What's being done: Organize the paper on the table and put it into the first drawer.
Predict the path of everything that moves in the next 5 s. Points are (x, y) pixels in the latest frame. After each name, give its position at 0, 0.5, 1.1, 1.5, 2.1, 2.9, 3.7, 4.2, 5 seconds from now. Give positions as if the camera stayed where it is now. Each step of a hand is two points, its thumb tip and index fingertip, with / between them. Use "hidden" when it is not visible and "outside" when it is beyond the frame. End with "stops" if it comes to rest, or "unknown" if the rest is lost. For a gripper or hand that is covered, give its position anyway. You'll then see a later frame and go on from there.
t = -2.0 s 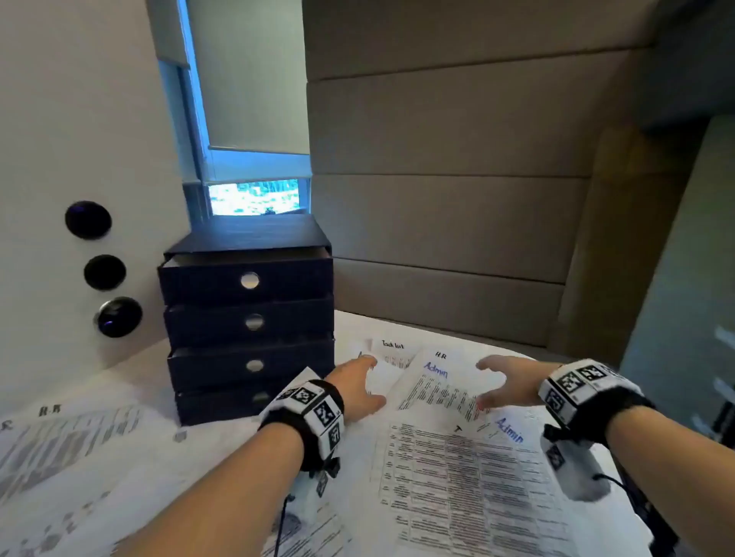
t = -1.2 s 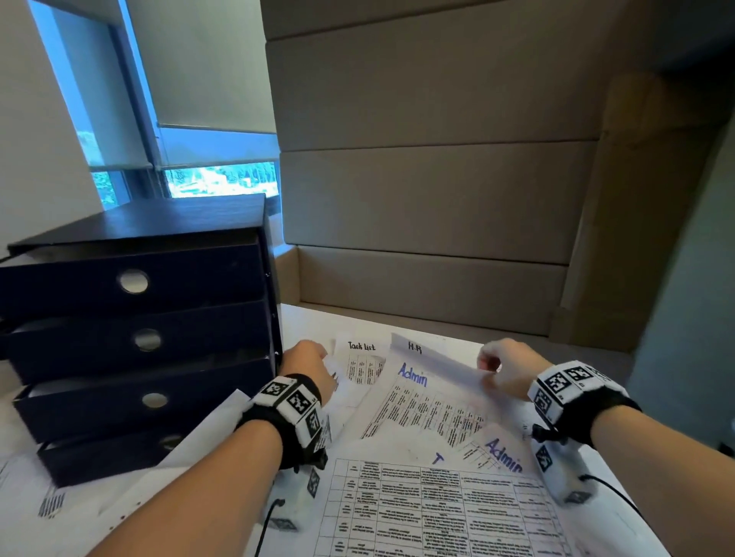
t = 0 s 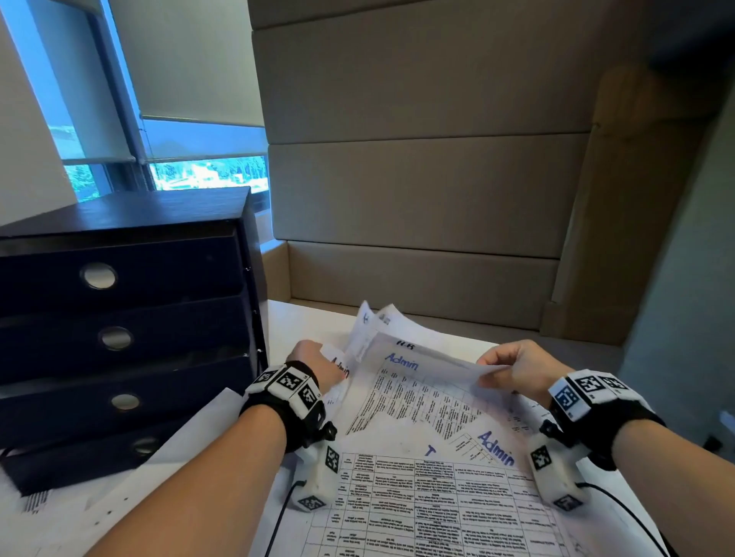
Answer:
stack of printed papers: (413, 393) (401, 363) (412, 372) (390, 371) (377, 358) (369, 354) (305, 310) (228, 209) outside
sheets marked H.R in blue: hidden hidden hidden (494, 380) (497, 357) (354, 257) (313, 182) outside hidden
sheets marked Admin in black: hidden hidden hidden hidden hidden hidden (455, 391) (434, 316) (252, 394)
left hand: (341, 368)/(333, 368) (335, 333)/(327, 332) (368, 413)/(362, 340) (343, 371)/(343, 357) (328, 365)/(327, 351) (323, 345)/(321, 336) (241, 289)/(237, 283) (126, 157)/(115, 151) outside
right hand: (478, 388)/(477, 383) (469, 349)/(472, 338) (458, 348)/(460, 341) (497, 345)/(500, 337) (499, 364)/(502, 342) (366, 248)/(363, 241) (461, 401)/(468, 390) (447, 253)/(435, 257) (23, 86)/outside

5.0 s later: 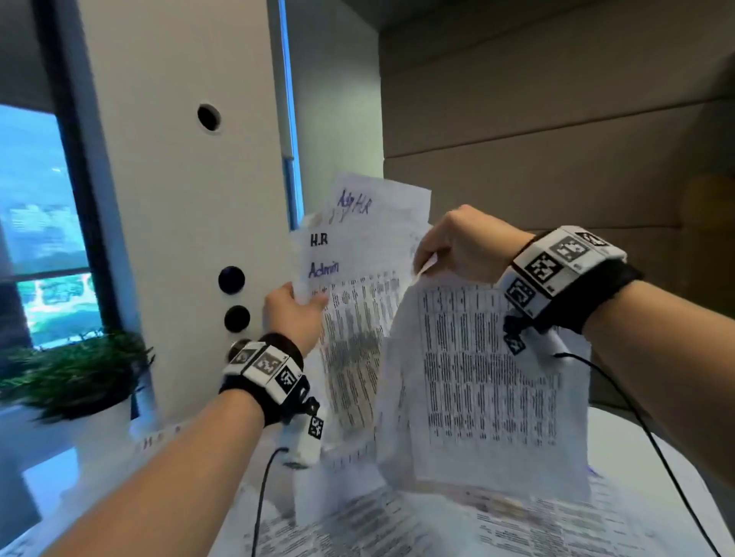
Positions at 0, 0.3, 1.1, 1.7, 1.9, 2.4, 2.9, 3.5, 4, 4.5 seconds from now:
stack of printed papers: (356, 322) (347, 316) (394, 397) (397, 316) (408, 350) (417, 366) (426, 381) (449, 371) (459, 446) (448, 445)
sheets marked Admin in black: (488, 373) (445, 371) (394, 397) hidden hidden hidden hidden hidden hidden hidden
sheet marked Admin in blue: (584, 496) (584, 496) (584, 496) (584, 496) (584, 496) (584, 496) (584, 496) (584, 496) (584, 496) (582, 555)
left hand: (325, 289)/(318, 287) (335, 308)/(331, 300) (337, 362)/(344, 348) (335, 288)/(322, 279) (353, 327)/(340, 310) (377, 343)/(350, 325) (365, 360)/(360, 346) (393, 339)/(387, 330) (415, 399)/(409, 394) (416, 399)/(414, 395)
right hand: (424, 275)/(417, 272) (402, 245)/(391, 242) (399, 320)/(409, 268) (452, 294)/(456, 278) (461, 330)/(466, 313) (453, 337)/(464, 315) (450, 356)/(471, 322) (537, 432)/(528, 405) (599, 530)/(594, 465) (612, 523)/(636, 492)

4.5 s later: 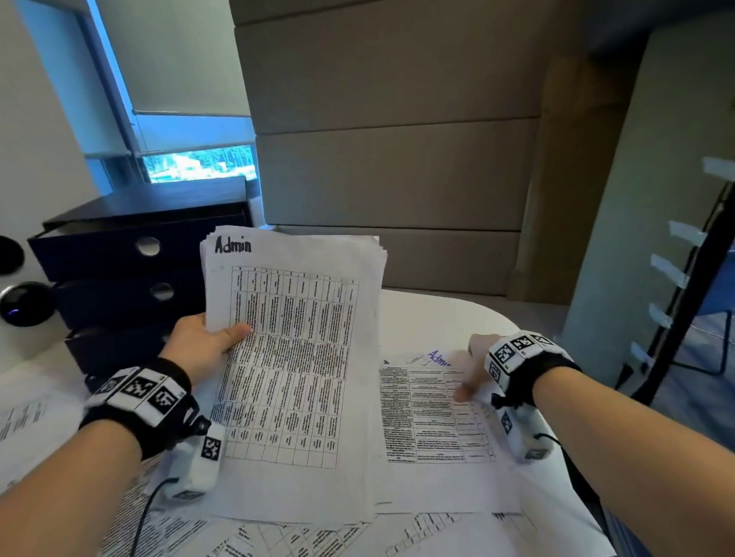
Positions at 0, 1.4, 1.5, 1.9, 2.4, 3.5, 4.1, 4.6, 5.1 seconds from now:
stack of printed papers: (293, 365) (331, 391) (326, 391) (327, 390) (322, 397) (291, 336) (270, 294) (216, 284) (255, 300)
sheet marked Admin in blue: (439, 423) (398, 271) (395, 268) (371, 276) (366, 279) (389, 231) (380, 256) (374, 268) (169, 143)
left hand: (249, 322)/(248, 317) (297, 338)/(303, 339) (291, 337)/(296, 339) (279, 335)/(300, 336) (289, 336)/(310, 327) (233, 305)/(226, 295) (204, 282)/(193, 270) (136, 270)/(103, 244) (173, 231)/(191, 217)
right hand: (450, 402)/(475, 368) (421, 244)/(424, 245) (422, 241)/(425, 243) (421, 264)/(403, 257) (419, 252)/(403, 252) (392, 282)/(400, 279) (380, 319)/(378, 301) (404, 272)/(397, 264) (269, 172)/(268, 176)

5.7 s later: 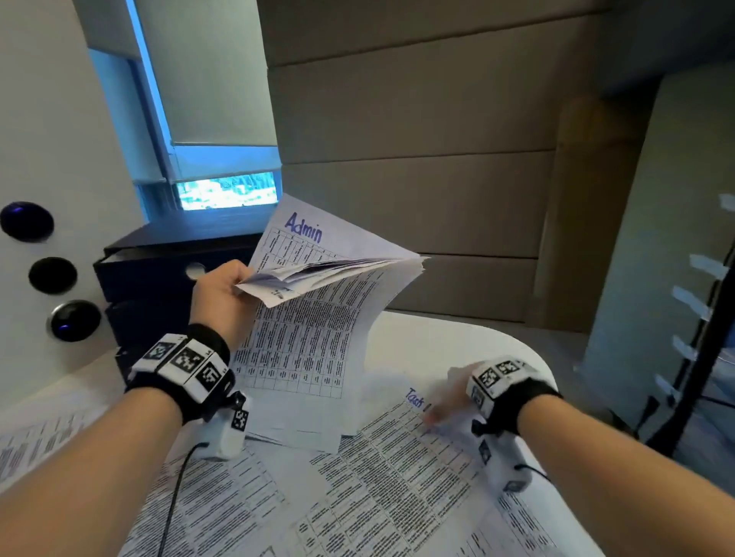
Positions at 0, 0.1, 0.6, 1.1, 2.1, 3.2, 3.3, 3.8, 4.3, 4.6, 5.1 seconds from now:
stack of printed papers: (304, 327) (309, 330) (308, 342) (267, 345) (260, 383) (239, 360) (233, 355) (201, 360) (221, 367) (222, 337) (270, 306)
sheet marked Admin in blue: (316, 241) (324, 245) (321, 258) (253, 243) hidden hidden hidden hidden hidden hidden hidden
sheet marked Task List: (385, 482) (385, 482) (427, 426) (411, 309) (255, 269) (228, 253) (244, 244) hidden hidden hidden hidden
sheet marked H.R in black: hidden hidden hidden hidden (197, 249) (156, 278) (141, 273) (310, 224) (242, 229) (334, 218) (192, 173)
printed table sheet: hidden hidden hidden (520, 386) (380, 426) (398, 421) stops
left hand: (263, 289)/(259, 296) (266, 293)/(263, 298) (257, 291)/(268, 299) (195, 293)/(204, 289) (201, 318)/(212, 302) (184, 302)/(196, 301) (155, 297)/(178, 296) (121, 333)/(109, 309) (144, 313)/(137, 286) (131, 283)/(131, 265) (201, 253)/(192, 237)
right hand: (422, 413)/(454, 391) (416, 438)/(456, 403) (455, 350)/(460, 352) (424, 210)/(424, 223) (308, 192)/(308, 207) (330, 261)/(320, 250) (331, 246)/(325, 242) (357, 182)/(357, 185) (313, 223)/(306, 213) (363, 218)/(354, 219) (354, 223)/(339, 218)

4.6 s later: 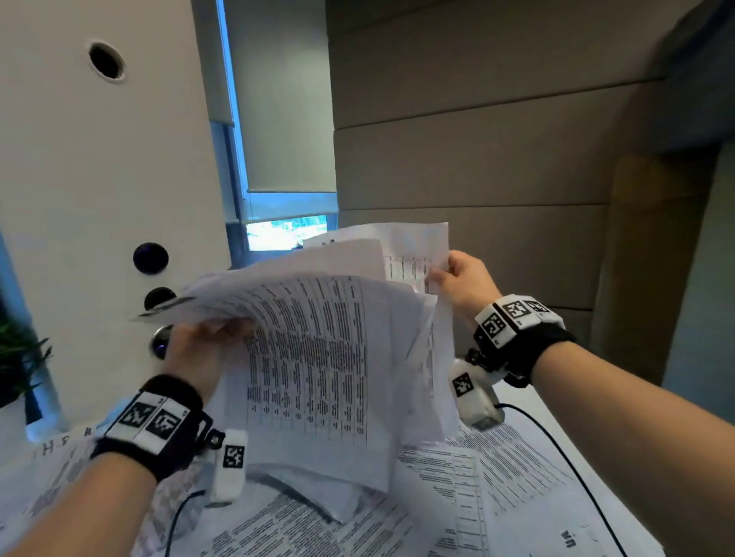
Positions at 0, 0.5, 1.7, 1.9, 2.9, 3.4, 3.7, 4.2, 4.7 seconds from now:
stack of printed papers: (310, 368) (356, 344) (345, 370) (339, 358) (377, 355) (351, 356) (322, 355) (305, 359) (308, 366)
sheet marked H.R in black: (408, 270) (307, 234) (317, 281) (288, 277) (310, 268) (286, 283) (258, 275) (235, 279) (233, 283)
printed table sheet: (511, 465) (511, 465) (471, 382) (470, 370) (473, 373) hidden hidden hidden hidden
printed text sheet: hidden hidden hidden hidden hidden hidden (442, 430) (445, 401) (444, 418)
left hand: (248, 317)/(248, 303) (303, 296)/(299, 283) (302, 328)/(293, 336) (289, 324)/(285, 314) (324, 325)/(313, 311) (305, 326)/(296, 317) (277, 323)/(263, 312) (258, 329)/(241, 318) (259, 333)/(240, 333)
right hand: (433, 272)/(424, 271) (430, 277)/(419, 273) (504, 368)/(505, 366) (506, 360)/(507, 359) (447, 358)/(442, 349) (443, 443)/(447, 422) (452, 470)/(468, 442) (471, 397)/(479, 399) (481, 456)/(490, 439)

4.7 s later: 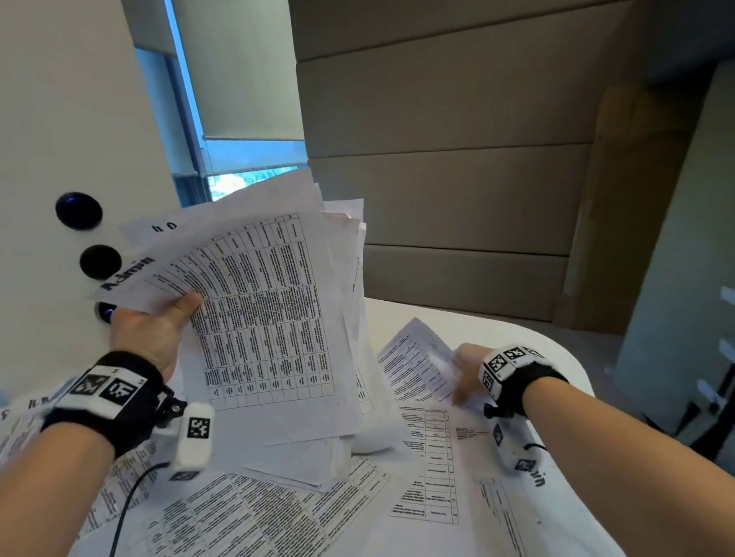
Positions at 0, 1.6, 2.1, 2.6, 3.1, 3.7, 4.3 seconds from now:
stack of printed papers: (264, 322) (254, 334) (257, 343) (267, 327) (261, 347) (246, 340) (256, 328)
sheet marked H.R in black: (164, 230) (151, 209) hidden hidden hidden hidden hidden
printed text sheet: (416, 368) (385, 163) (396, 205) (403, 175) (410, 189) (411, 248) (399, 228)
left hand: (201, 287)/(181, 288) (180, 299)/(169, 270) (185, 300)/(170, 281) (170, 275)/(173, 261) (184, 312)/(169, 287) (151, 303)/(155, 291) (155, 296)/(167, 306)
right hand: (453, 402)/(462, 385) (455, 135)/(459, 149) (429, 188)/(430, 209) (385, 213)/(383, 213) (382, 246)/(401, 240) (409, 289)/(424, 283) (383, 281)/(394, 278)

